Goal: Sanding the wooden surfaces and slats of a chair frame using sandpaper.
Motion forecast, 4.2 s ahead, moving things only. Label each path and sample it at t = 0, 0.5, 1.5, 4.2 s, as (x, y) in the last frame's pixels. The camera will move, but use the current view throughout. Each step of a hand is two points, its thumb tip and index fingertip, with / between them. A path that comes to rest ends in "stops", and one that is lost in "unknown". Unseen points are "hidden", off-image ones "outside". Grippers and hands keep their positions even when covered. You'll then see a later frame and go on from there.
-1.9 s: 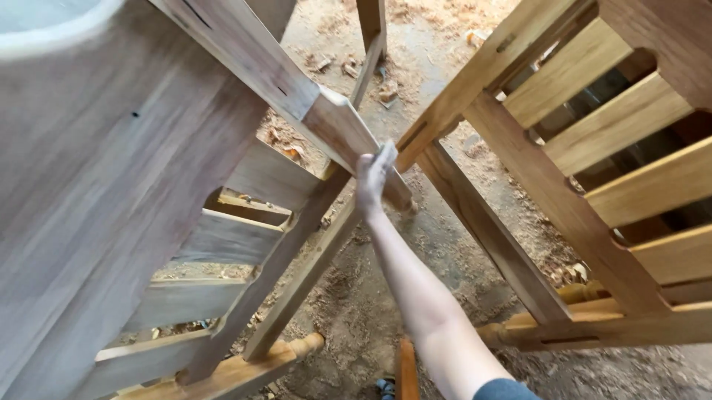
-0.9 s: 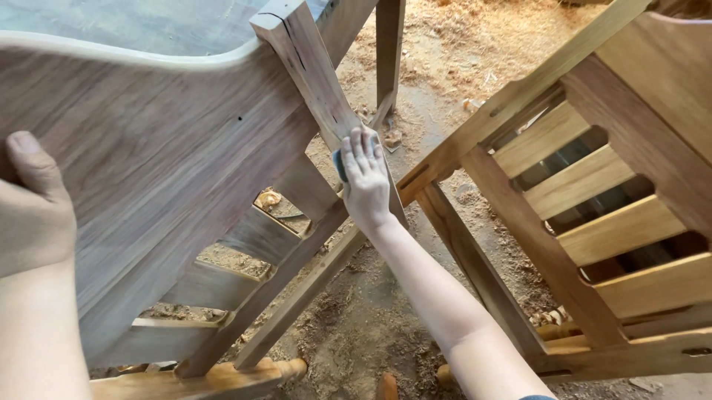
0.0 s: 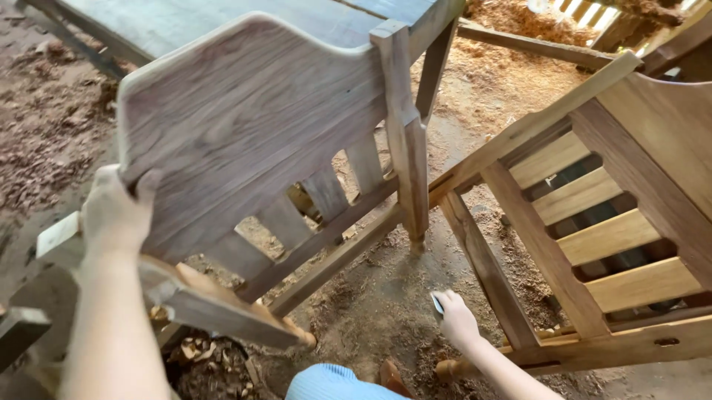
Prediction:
wooden slatted frame with curved top panel: (273, 178) (279, 193) (276, 207) (285, 195)
folded sandpaper: (437, 304) (407, 243) (299, 78) (479, 197)
left hand: (160, 172)/(124, 187) (178, 207)/(143, 221) (160, 307)/(98, 300) (185, 139)/(138, 118)
right hand: (441, 314)/(434, 295) (390, 241)/(396, 233) (277, 126)/(286, 59) (466, 157)/(469, 139)

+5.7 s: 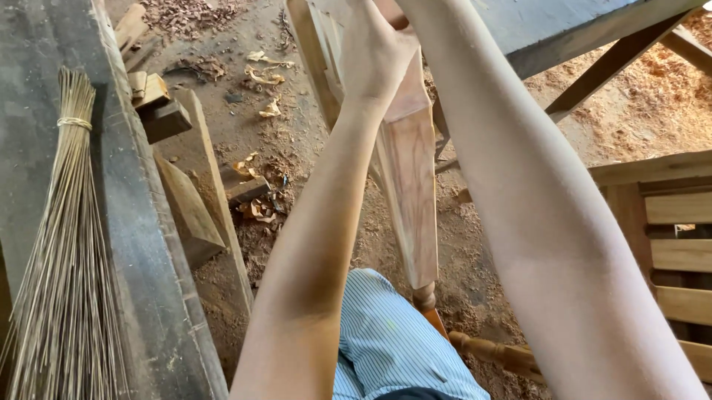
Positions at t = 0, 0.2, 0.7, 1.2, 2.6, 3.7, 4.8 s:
wooden slatted frame with curved top panel: (400, 144) (390, 135) (371, 100) (342, 71) (372, 54) (380, 21) (310, 6)
folded sandpaper: hidden hidden hidden (440, 231) (399, 225) (451, 180) (341, 236)
left hand: (430, 17)/outside (411, 13)/outside outside outside outside outside outside
right hand: (429, 5)/outside (423, 13)/outside outside (422, 232)/(431, 214) (386, 221)/(404, 201) (444, 178)/(452, 158) (332, 232)/(347, 212)

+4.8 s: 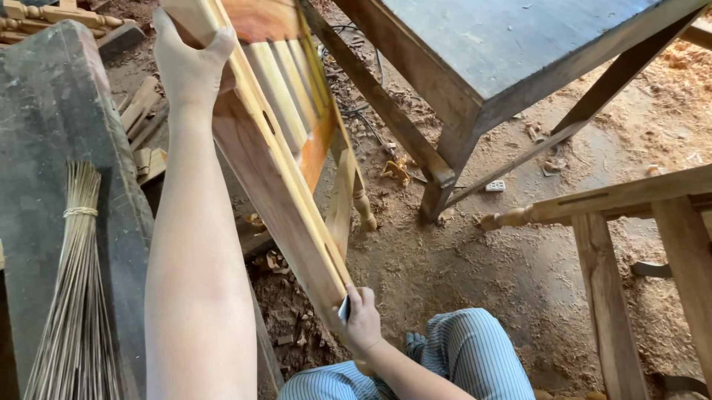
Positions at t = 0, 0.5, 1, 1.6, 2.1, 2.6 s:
wooden slatted frame with curved top panel: (267, 100) (261, 99) (242, 114) (221, 164) (235, 240) (231, 292)
folded sandpaper: (345, 309) (309, 320) (292, 339) (422, 281) (424, 289) (432, 308)
left hand: (226, 34)/(183, 11) (208, 50)/(169, 17) (161, 117)/(113, 59) (160, 251)/(91, 206) (194, 372)/(122, 346) outside
right hand: (336, 305)/(347, 282) (297, 320)/(313, 294) (281, 344)/(296, 309) (411, 280)/(411, 266) (415, 286)/(415, 270) (421, 309)/(427, 289)

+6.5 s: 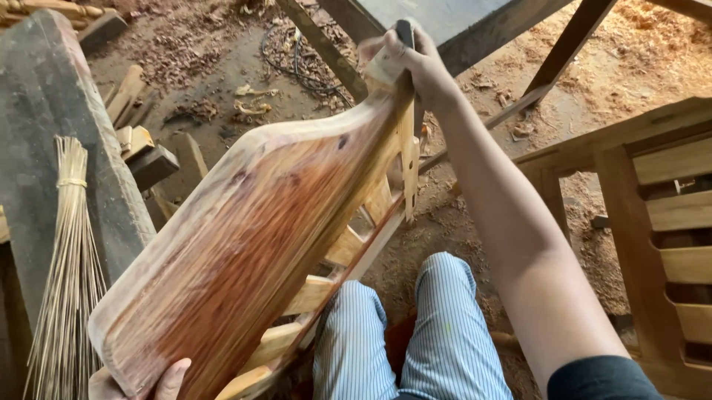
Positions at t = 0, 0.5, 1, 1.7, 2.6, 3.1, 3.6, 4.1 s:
wooden slatted frame with curved top panel: (295, 244) (318, 237) (393, 158) (290, 147) (263, 161) (250, 150) (251, 165) (265, 175)
folded sandpaper: (405, 36) (499, 68) (633, 129) (498, 130) (478, 177) (441, 74) (460, 143) (488, 217)
right hand: (387, 36)/(391, 38) (464, 81)/(485, 65) (601, 120)/(620, 119) (465, 126)/(489, 117) (447, 171)/(470, 163) (416, 76)/(433, 68) (431, 142)/(453, 134) (454, 206)/(487, 198)

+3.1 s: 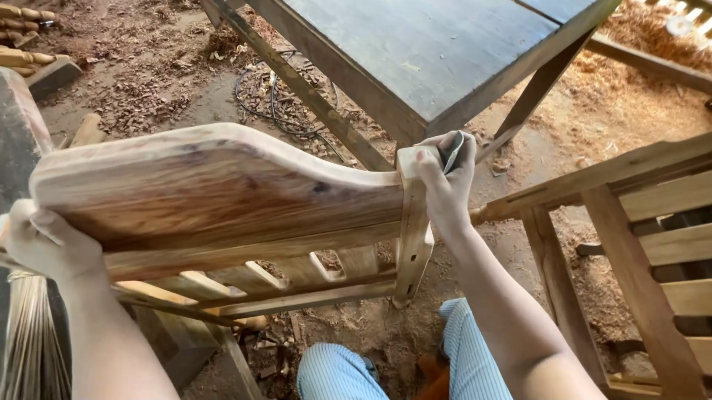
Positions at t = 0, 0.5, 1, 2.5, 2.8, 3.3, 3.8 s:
wooden slatted frame with curved top panel: (250, 239) (255, 265) (271, 270) (321, 165) (322, 151) (329, 174) (339, 199)
folded sandpaper: (452, 152) (482, 227) (525, 312) (568, 145) (560, 124) (531, 75) (503, 61)
left hand: (56, 230)/(59, 234) (45, 262)/(58, 256) (66, 221)/(91, 213) (169, 79)/(181, 98) (174, 59)/(189, 70) (161, 116)/(165, 118) (174, 165)/(174, 179)
right hand: (425, 154)/(443, 146) (449, 224)/(474, 217) (484, 297)/(521, 290) (531, 147)/(559, 135) (532, 124)/(550, 114) (513, 85)/(522, 70) (491, 67)/(496, 55)

